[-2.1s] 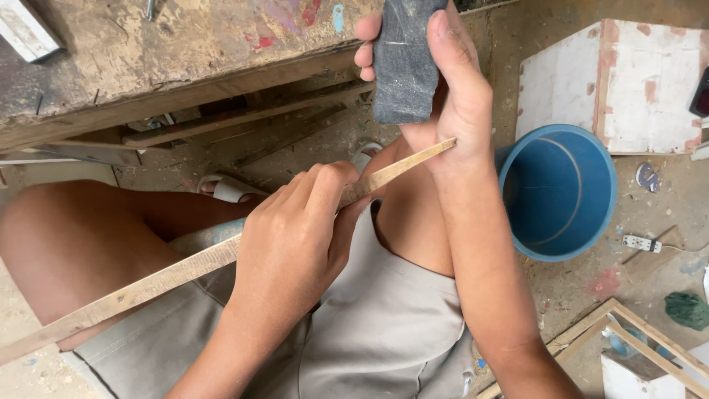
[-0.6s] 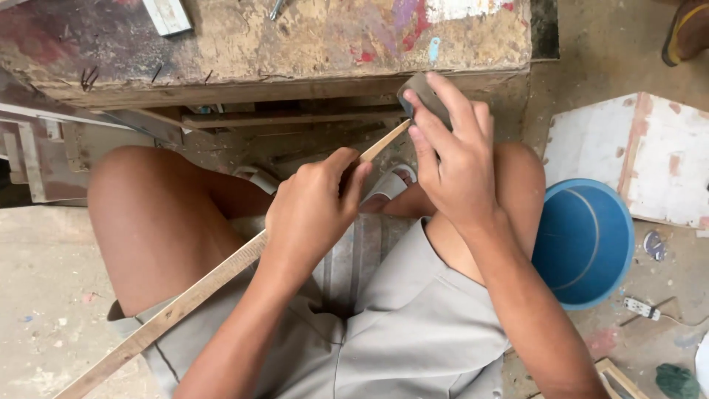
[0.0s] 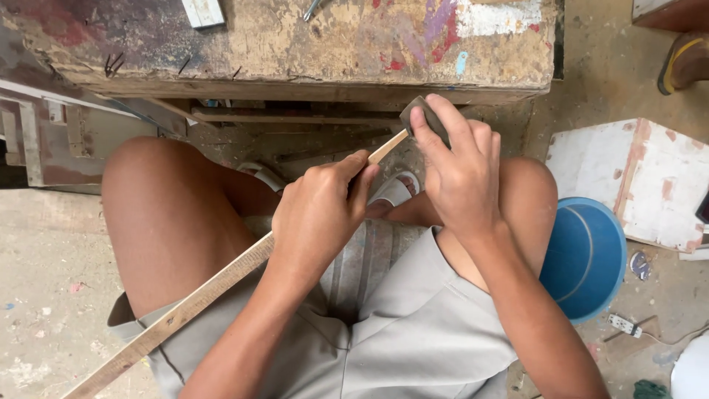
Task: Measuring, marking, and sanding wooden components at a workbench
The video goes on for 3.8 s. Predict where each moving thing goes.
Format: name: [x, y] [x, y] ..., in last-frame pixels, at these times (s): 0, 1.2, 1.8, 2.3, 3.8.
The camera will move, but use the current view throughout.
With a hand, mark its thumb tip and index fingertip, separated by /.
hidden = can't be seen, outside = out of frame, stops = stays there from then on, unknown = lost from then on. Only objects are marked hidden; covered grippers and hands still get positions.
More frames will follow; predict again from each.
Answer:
long thin wooden stick: [237, 269] [257, 262] [298, 316] [296, 329] [256, 258]
dark gray folded sandpaper: [422, 120] [466, 110] [488, 130] [488, 131] [443, 120]
left hand: [376, 171]/[355, 191] [386, 176]/[385, 166] [501, 217]/[472, 256] [513, 237]/[475, 264] [405, 143]/[403, 169]
right hand: [422, 141]/[407, 118] [479, 119]/[457, 105] [499, 144]/[480, 122] [505, 146]/[478, 125] [433, 129]/[426, 129]

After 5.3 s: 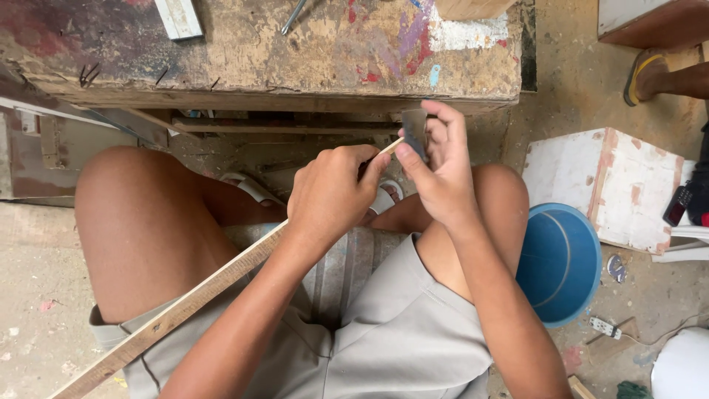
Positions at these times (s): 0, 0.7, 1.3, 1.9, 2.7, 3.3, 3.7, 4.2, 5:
dark gray folded sandpaper: [414, 133] [419, 141] [383, 131] [399, 139] [396, 156] [411, 147] [407, 145] [405, 152] [413, 141]
left hand: [382, 158]/[383, 163] [377, 153]/[377, 165] [364, 148]/[371, 154] [368, 152]/[368, 155] [378, 161]/[375, 179] [378, 165]/[379, 183] [375, 160]/[378, 165] [377, 160]/[377, 177] [381, 154]/[382, 157]
right hand: [407, 139]/[424, 103] [431, 130]/[404, 121] [388, 154]/[379, 122] [399, 153]/[385, 128] [401, 159]/[396, 164] [415, 157]/[405, 133] [408, 162]/[393, 130] [408, 161]/[398, 129] [408, 152]/[399, 146]

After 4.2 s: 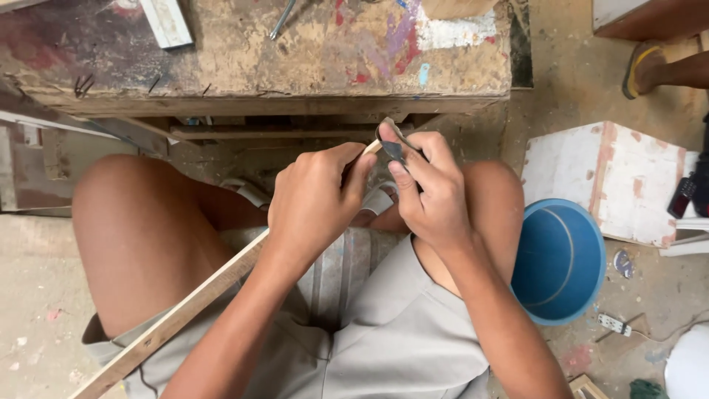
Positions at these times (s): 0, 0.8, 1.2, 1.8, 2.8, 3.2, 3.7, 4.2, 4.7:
dark gray folded sandpaper: [393, 149] [402, 138] [411, 147] [410, 150] [375, 141] [410, 142] [405, 130] [402, 142] [402, 140]
left hand: [367, 158]/[368, 174] [369, 151]/[372, 154] [365, 154]/[367, 154] [366, 155]/[366, 154] [363, 164]/[368, 167] [365, 166]/[369, 163] stops
right hand: [397, 158]/[386, 126] [397, 149]/[388, 143] [426, 136]/[402, 126] [420, 135]/[408, 123] [401, 147]/[369, 112] [407, 164]/[395, 103] [389, 139]/[401, 132] [388, 140]/[389, 144] [388, 141]/[389, 150]

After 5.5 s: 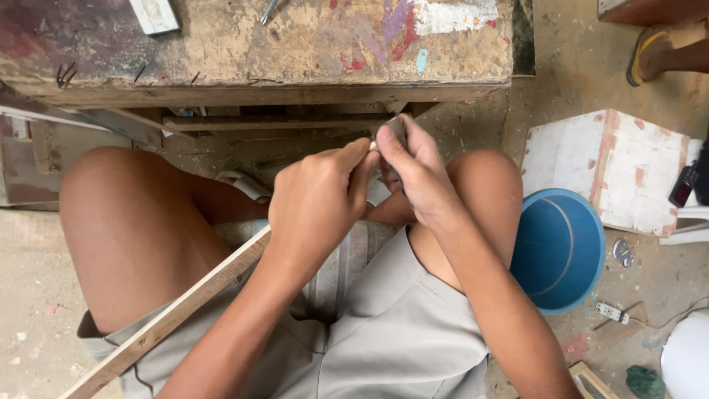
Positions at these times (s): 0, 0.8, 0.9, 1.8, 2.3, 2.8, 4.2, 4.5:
long thin wooden stick: [225, 275] [221, 278] [219, 279] [229, 273] [230, 281] [232, 282] [231, 282] [238, 287]
dark gray folded sandpaper: [394, 133] [393, 148] [388, 148] [383, 149] [388, 154] [393, 157] [400, 142] [402, 137]
left hand: [371, 163]/[372, 154] [370, 165]/[372, 156] [368, 164]/[371, 155] [369, 169]/[371, 156] [372, 176]/[373, 160] [377, 176]/[381, 161] [382, 189]/[386, 182] [382, 191]/[385, 177]
right hand: [381, 129]/[382, 144] [397, 126]/[391, 145] [393, 129]/[388, 147] [391, 129]/[388, 147] [388, 128]/[386, 148] [402, 126]/[396, 145] [389, 131]/[387, 149] [387, 127]/[388, 145]

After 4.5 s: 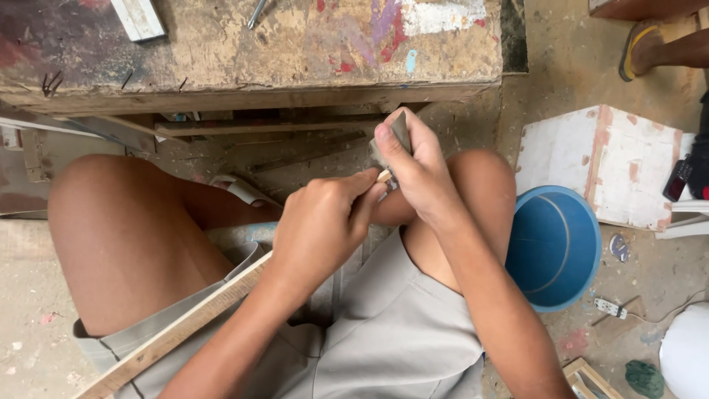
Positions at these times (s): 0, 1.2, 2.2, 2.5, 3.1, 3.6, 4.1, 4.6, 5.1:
long thin wooden stick: [232, 290] [226, 287] [258, 301] [255, 299] [251, 305] [248, 299] [234, 289] [230, 286] [222, 287]
dark gray folded sandpaper: [394, 136] [400, 139] [424, 155] [438, 156] [426, 159] [423, 150] [408, 137] [396, 134] [386, 143]
left hand: [375, 191]/[378, 178] [376, 192]/[380, 172] [390, 209]/[391, 188] [391, 201]/[391, 179] [393, 205]/[389, 215] [387, 201]/[390, 202] [364, 174]/[359, 192] [353, 167]/[351, 180] [347, 161]/[334, 186]
right hand: [379, 127]/[381, 145] [383, 127]/[386, 141] [419, 104]/[409, 123] [479, 97]/[406, 119] [500, 119]/[394, 123] [445, 142]/[392, 112] [431, 118]/[383, 89] [401, 138]/[374, 104] [403, 134]/[381, 94]

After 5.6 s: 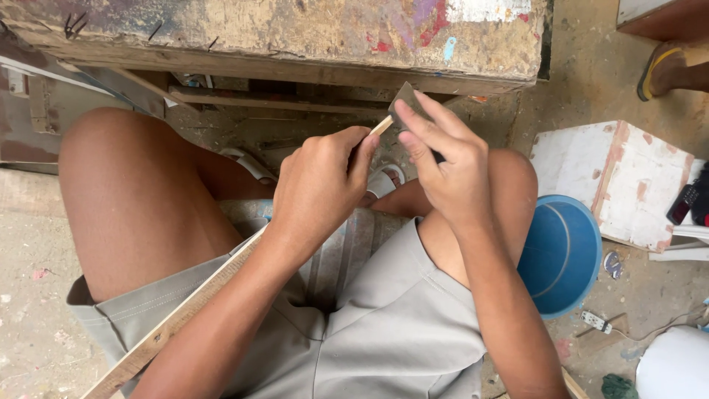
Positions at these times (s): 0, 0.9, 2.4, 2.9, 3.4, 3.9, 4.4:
long thin wooden stick: [234, 264] [226, 274] [236, 262] [237, 261] [241, 260] [246, 247] [228, 261]
dark gray folded sandpaper: [410, 113] [393, 114] [387, 121] [381, 109] [382, 107] [390, 126] [408, 101]
left hand: [371, 139]/[372, 137] [370, 144]/[374, 148] [374, 148]/[377, 140] [373, 149]/[380, 143] [367, 143]/[373, 136] [371, 134]/[382, 129] [355, 127]/[363, 115]
right hand: [405, 132]/[398, 102] [390, 137]/[379, 110] [395, 137]/[386, 107] [387, 130]/[376, 104] [388, 129]/[377, 103] [388, 138]/[377, 122] [421, 123]/[410, 93]

